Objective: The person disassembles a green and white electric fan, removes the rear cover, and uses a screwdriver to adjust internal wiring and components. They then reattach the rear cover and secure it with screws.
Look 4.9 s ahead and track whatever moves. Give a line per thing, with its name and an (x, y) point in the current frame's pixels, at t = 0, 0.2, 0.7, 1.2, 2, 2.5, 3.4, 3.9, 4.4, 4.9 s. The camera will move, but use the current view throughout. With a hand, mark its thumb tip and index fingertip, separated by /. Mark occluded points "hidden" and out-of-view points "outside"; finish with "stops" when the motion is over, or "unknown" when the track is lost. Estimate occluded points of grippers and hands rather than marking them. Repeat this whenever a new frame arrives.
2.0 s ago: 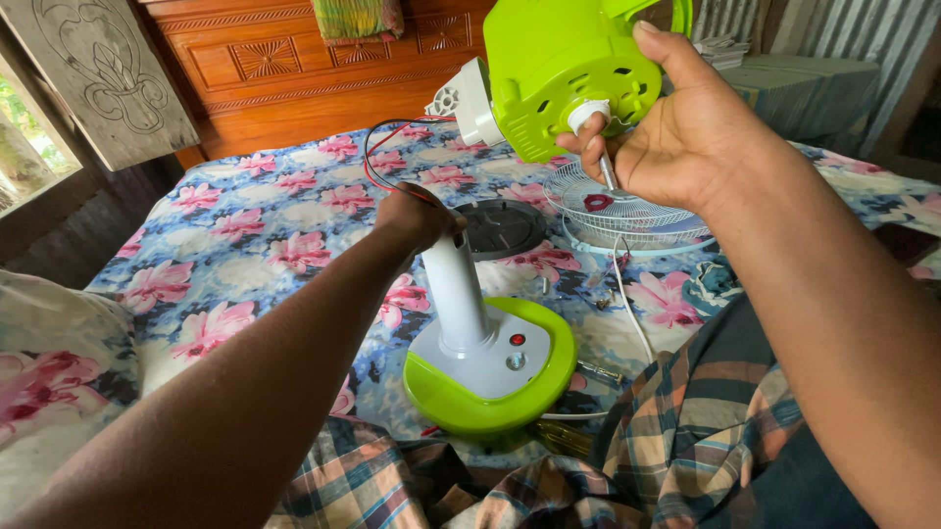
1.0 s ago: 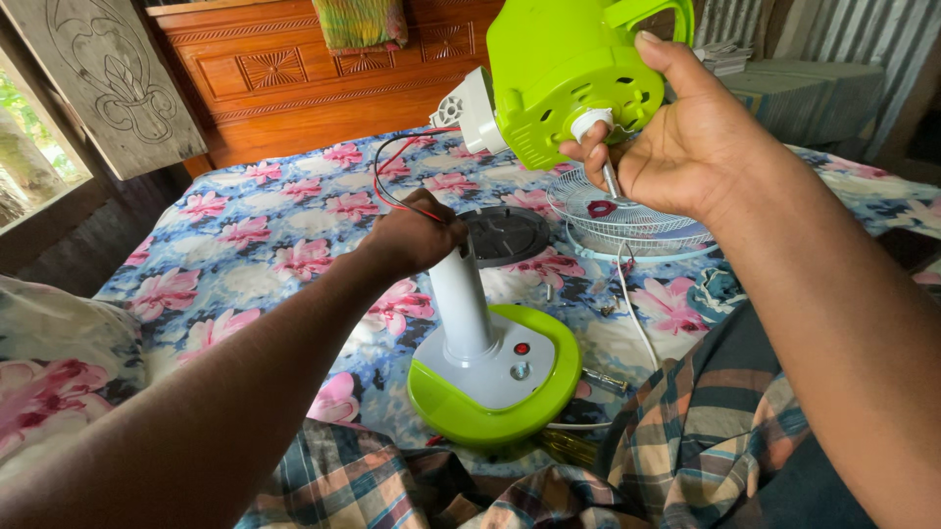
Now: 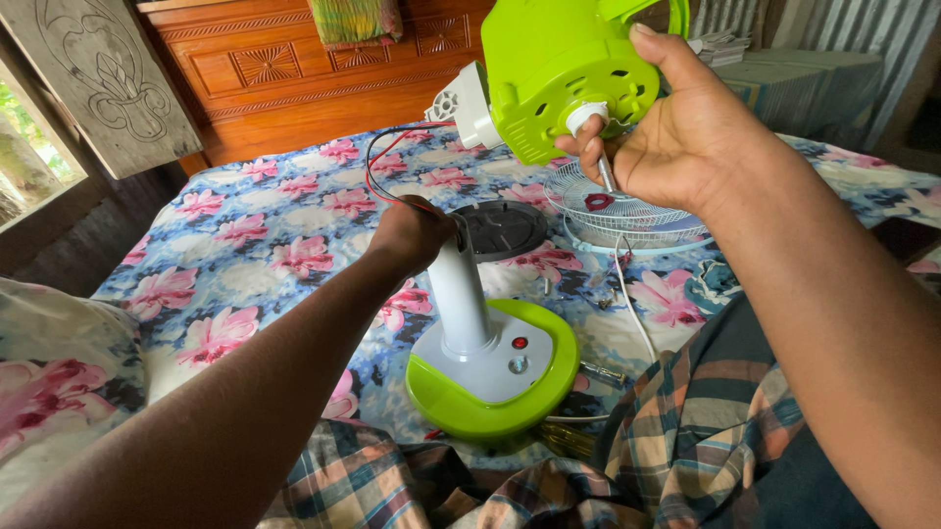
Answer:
green fan motor housing: (568, 73) (568, 71) (568, 71) (577, 68) (586, 70) (587, 70) (557, 101) (524, 119) (482, 129) (425, 129)
fan stand with green base: (479, 347) (480, 346) (479, 346) (481, 346) (478, 345) (478, 345) (479, 345) (474, 349) (453, 353) (428, 366)
left hand: (451, 226)/(441, 236) (449, 225)/(442, 234) (452, 237)/(443, 228) (457, 252)/(457, 234) (455, 207)/(450, 210) (467, 243)/(455, 229) (465, 228)/(447, 212) (461, 241)/(443, 228) (453, 258)/(416, 223) (440, 267)/(416, 235)
right hand: (639, 33)/(583, 71) (639, 31)/(582, 73) (639, 31)/(583, 69) (650, 28)/(590, 65) (668, 22)/(599, 66) (669, 20)/(600, 64) (623, 61)/(571, 100) (577, 94)/(549, 124) (520, 102)/(513, 121) (443, 90)/(462, 114)

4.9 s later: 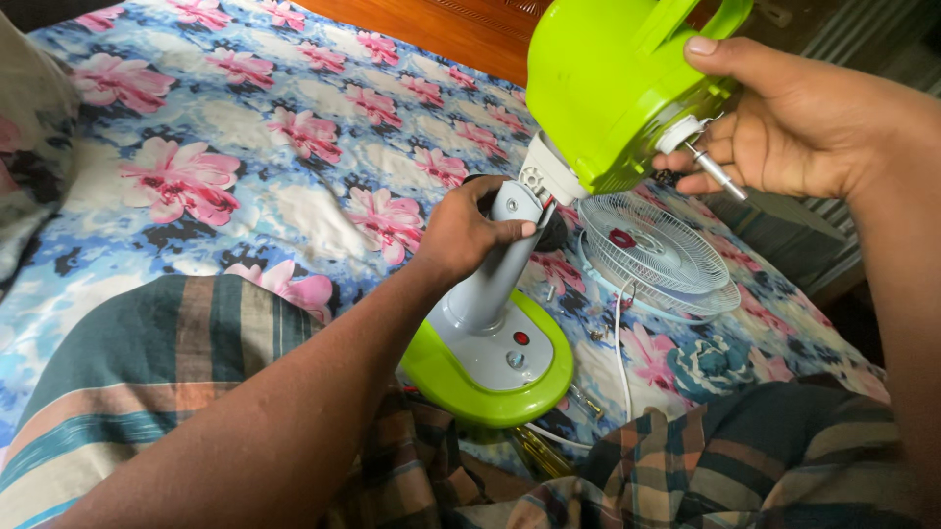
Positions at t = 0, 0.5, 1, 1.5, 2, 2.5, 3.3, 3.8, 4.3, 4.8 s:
green fan motor housing: (620, 88) (624, 90) (605, 115) (582, 110) (588, 116) (587, 108) (502, 96) (474, 104) (405, 92) (387, 69)
fan stand with green base: (476, 326) (479, 326) (478, 330) (477, 332) (475, 332) (487, 332) (430, 313) (439, 294) (436, 283) (415, 268)
small silver screw: (551, 292) (551, 292) (551, 292) (551, 292) (551, 292) (551, 292) (551, 292) (551, 292) (551, 281) (539, 252)
left hand: (532, 233)/(512, 187) (530, 234)/(508, 190) (534, 239)/(511, 193) (536, 240)/(508, 188) (534, 240)/(507, 191) (547, 222)/(509, 186) (503, 191)/(469, 159) (475, 158)/(465, 149) (428, 134)/(417, 101) (390, 75)/(414, 92)
right hand: (690, 60)/(657, 94) (689, 38)/(647, 96) (659, 65)/(643, 141) (629, 43)/(616, 113) (647, 64)/(623, 124) (641, 43)/(619, 105) (566, 43)/(562, 114) (589, 283)/(575, 268) (560, 288)/(558, 279) (540, 259)/(548, 256)

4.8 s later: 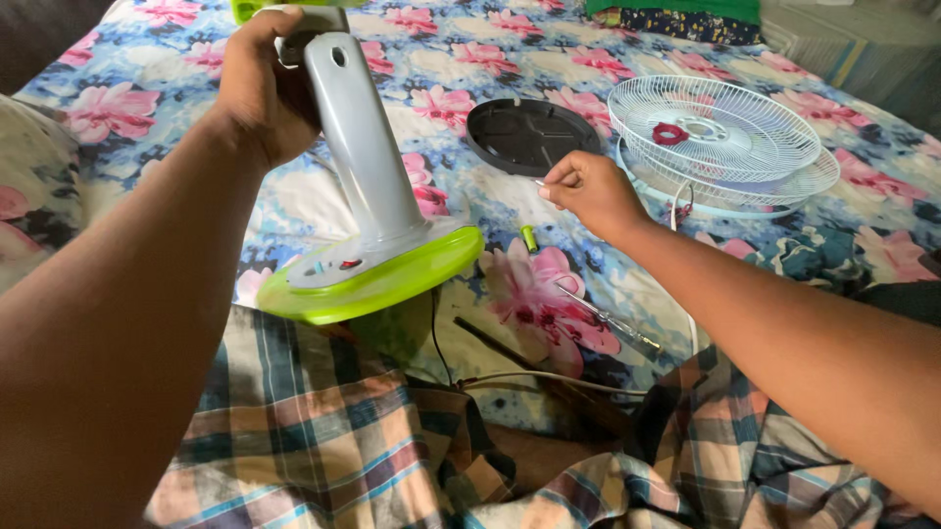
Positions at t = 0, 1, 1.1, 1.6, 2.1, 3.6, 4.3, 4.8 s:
green fan motor housing: (287, 6) (299, 5) (322, 4) outside outside outside outside (375, 12)
fan stand with green base: (382, 238) (380, 247) (388, 259) (395, 276) (421, 270) (414, 269) (397, 255) (398, 257)
small silver screw: (541, 184) (496, 157) (458, 121) (392, 105) (431, 134) (374, 116) stops
yellow-handled screwdriver: (566, 392) (566, 392) (566, 392) (566, 392) (566, 392) (566, 392) (603, 316) (610, 198)
left hand: (289, 13)/(334, 27) (294, 20)/(341, 43) (317, 30)/(359, 51) (367, 51)/(381, 44) (420, 107)/(417, 79) (432, 129)/(400, 77) (393, 112)/(351, 60) (406, 121)/(370, 74)
right hand: (543, 192)/(552, 186) (504, 163)/(508, 157) (477, 136)/(482, 127) (417, 112)/(428, 109) (458, 135)/(463, 133) (581, 369)/(591, 369) (626, 344)/(623, 306) (632, 231)/(606, 215)

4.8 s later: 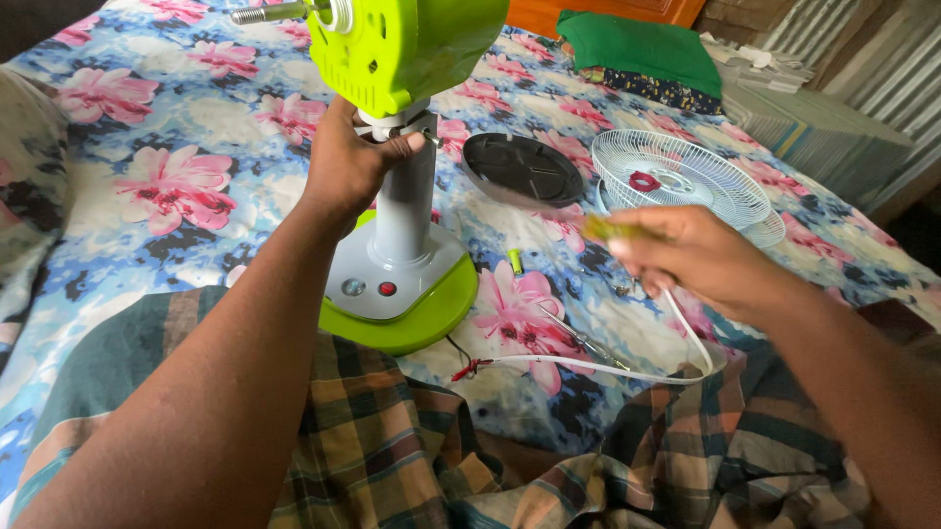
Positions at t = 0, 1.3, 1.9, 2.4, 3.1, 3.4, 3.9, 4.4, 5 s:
green fan motor housing: (406, 44) (401, 24) (402, 3) (405, 12) (417, 43) stops
yellow-handled screwdriver: (600, 228) (571, 219) (553, 229) (569, 237) (557, 230) (559, 233) (559, 236) (569, 218) (568, 220)
right hand: (615, 259)/(592, 244) (568, 243)/(565, 222) (553, 256)/(553, 239) (563, 260)/(563, 243) (561, 256)/(560, 241) (561, 257)/(559, 242) (560, 261)/(559, 246) (593, 205)/(577, 225) (563, 222)/(559, 228)

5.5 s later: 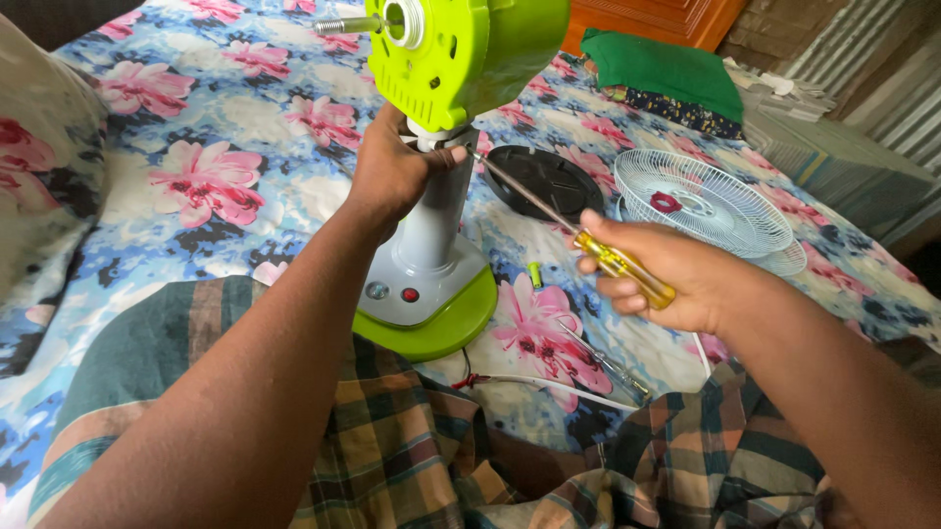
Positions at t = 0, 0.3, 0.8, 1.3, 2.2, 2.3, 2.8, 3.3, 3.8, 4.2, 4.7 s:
yellow-handled screwdriver: (597, 250) (597, 246) (602, 235) (598, 232) (600, 263) (600, 258) (614, 264) (612, 262) (620, 249) (622, 261) (602, 248)
left hand: (464, 154)/(441, 106) (462, 153)/(444, 106) (461, 153)/(441, 104) (460, 152)/(439, 103) (471, 165)/(450, 108) (470, 166)/(450, 112) (473, 168)/(453, 113) (476, 164)/(459, 112) (474, 165)/(462, 112) (464, 152)/(446, 115) (463, 156)/(445, 127)
right hand: (593, 227)/(574, 249) (584, 221)/(564, 249) (591, 239)/(584, 225) (600, 232)/(593, 230) (599, 243)/(575, 259) (593, 257)/(586, 253) (601, 238)/(579, 243) (599, 231)/(581, 253) (605, 209)/(563, 237) (614, 275)/(605, 241) (597, 269)/(585, 225)

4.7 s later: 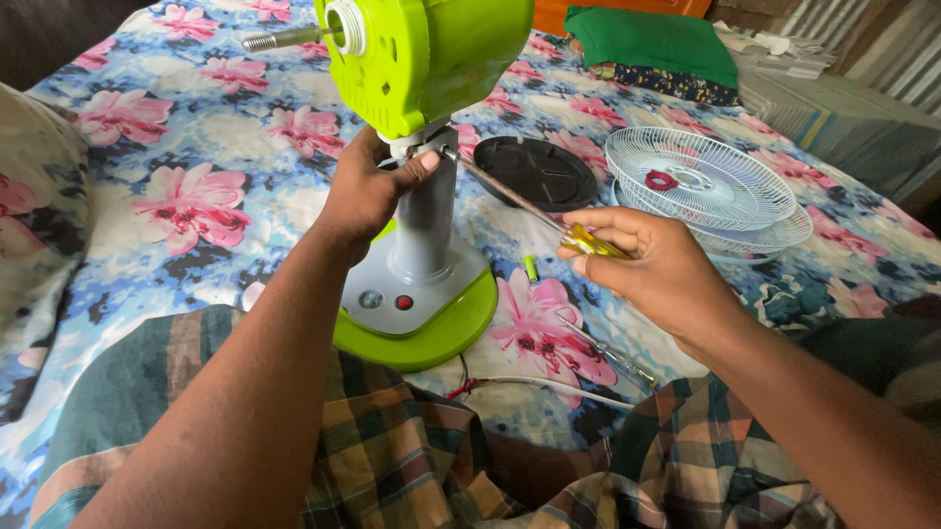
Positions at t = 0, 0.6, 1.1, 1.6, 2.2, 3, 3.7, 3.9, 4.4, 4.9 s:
green fan motor housing: (423, 56) (426, 61) (423, 63) (432, 63) (433, 59) (435, 61) (439, 67) (440, 70) (441, 67) (450, 68)
yellow-handled screwdriver: (585, 242) (587, 235) (582, 237) (581, 233) (572, 248) (571, 249) (580, 252) (573, 249) (577, 248) (575, 262)
left hand: (433, 160)/(414, 132) (433, 161)/(413, 128) (451, 168)/(410, 128) (451, 165)/(417, 129) (452, 165)/(419, 125) (452, 173)/(425, 127) (448, 180)/(435, 131) stops
right hand: (582, 265)/(566, 220) (581, 259)/(574, 213) (572, 260)/(565, 211) (589, 225)/(568, 225) (578, 229)/(562, 240) (578, 220)/(557, 237) (583, 217)/(552, 233) (571, 245)/(561, 236) (564, 222)/(534, 230) (563, 233)/(543, 235)

